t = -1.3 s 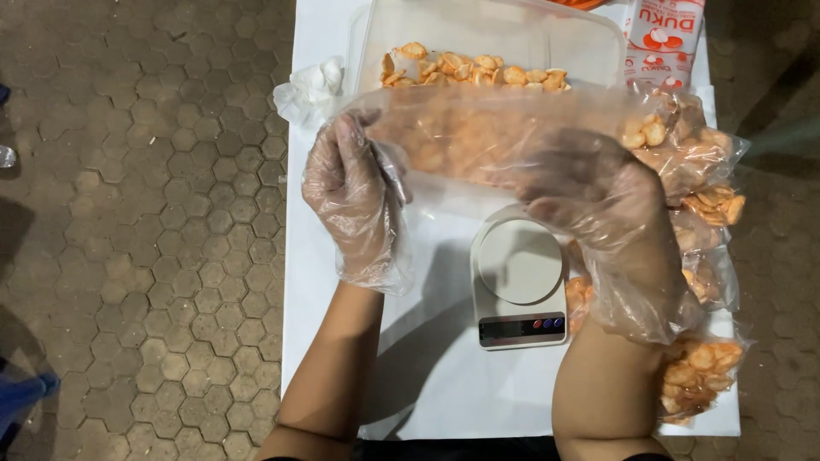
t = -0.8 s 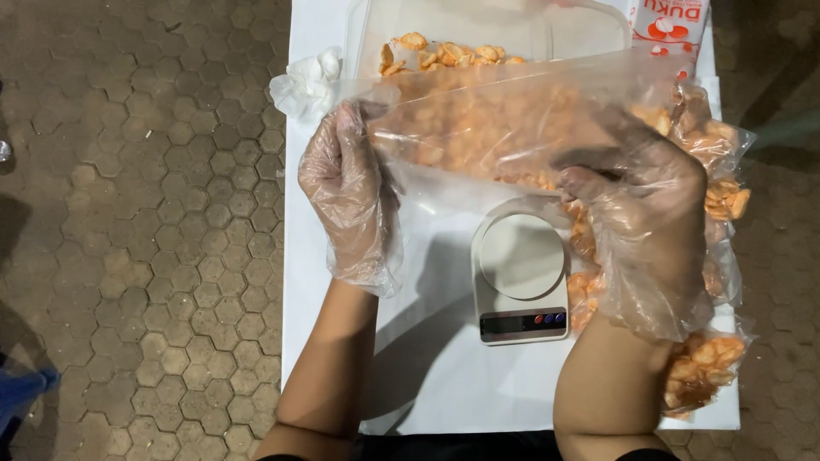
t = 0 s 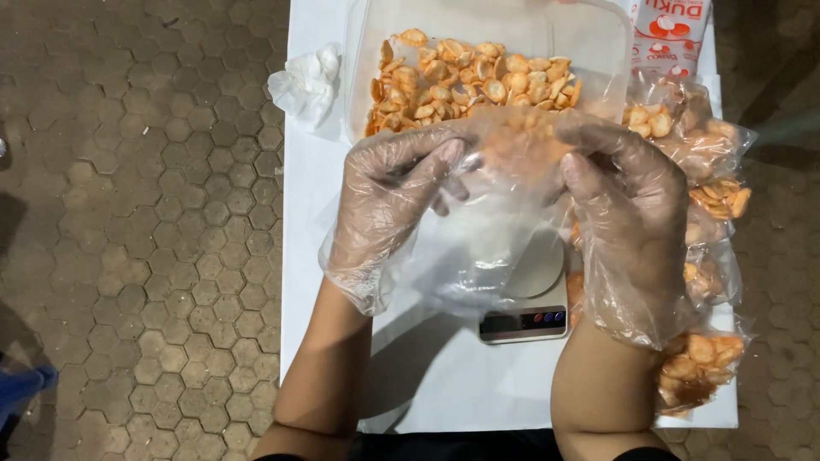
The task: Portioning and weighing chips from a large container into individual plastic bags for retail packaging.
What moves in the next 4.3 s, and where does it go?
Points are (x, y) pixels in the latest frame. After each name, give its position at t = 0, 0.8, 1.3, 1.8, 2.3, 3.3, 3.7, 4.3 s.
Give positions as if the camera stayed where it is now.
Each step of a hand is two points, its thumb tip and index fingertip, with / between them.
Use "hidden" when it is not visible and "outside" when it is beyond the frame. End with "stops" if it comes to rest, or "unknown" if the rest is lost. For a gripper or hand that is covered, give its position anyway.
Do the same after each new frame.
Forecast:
clear plastic bag: (487, 218) (340, 93) (384, 114) (475, 154) (516, 214) (512, 239) (479, 270) (488, 268)
clear plastic bag: hidden (525, 232) (386, 247) (374, 215) stops
left hand: (460, 155)/(469, 140) (261, 89)/(279, 81) (327, 105)/(312, 84) (428, 148)/(423, 135) (508, 186)/(505, 144) (515, 217)/(495, 195) (505, 218)/(517, 205) (484, 192)/(493, 206)
right hand: (570, 160)/(565, 135) (565, 172)/(551, 159) (454, 201)/(412, 194) (533, 218)/(520, 178) (518, 175)/(531, 164) (504, 214)/(522, 196) (522, 216)/(540, 187) (585, 210)/(577, 177)

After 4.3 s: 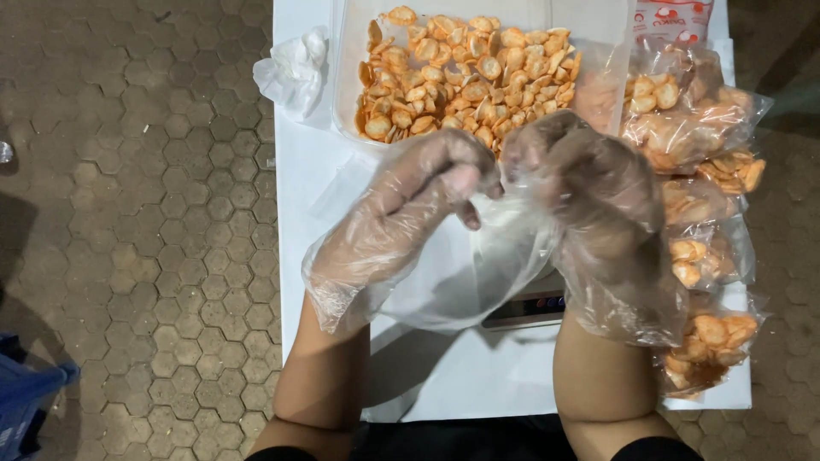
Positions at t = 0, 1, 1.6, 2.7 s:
clear plastic bag: (480, 256) (499, 205) (489, 227) (496, 231)
left hand: (470, 176)/(482, 191) (490, 186)/(492, 153) (519, 215)/(510, 174) (479, 163)/(490, 181)
right hand: (583, 191)/(573, 156) (560, 150)/(582, 116) (512, 214)/(529, 182) (537, 192)/(540, 199)

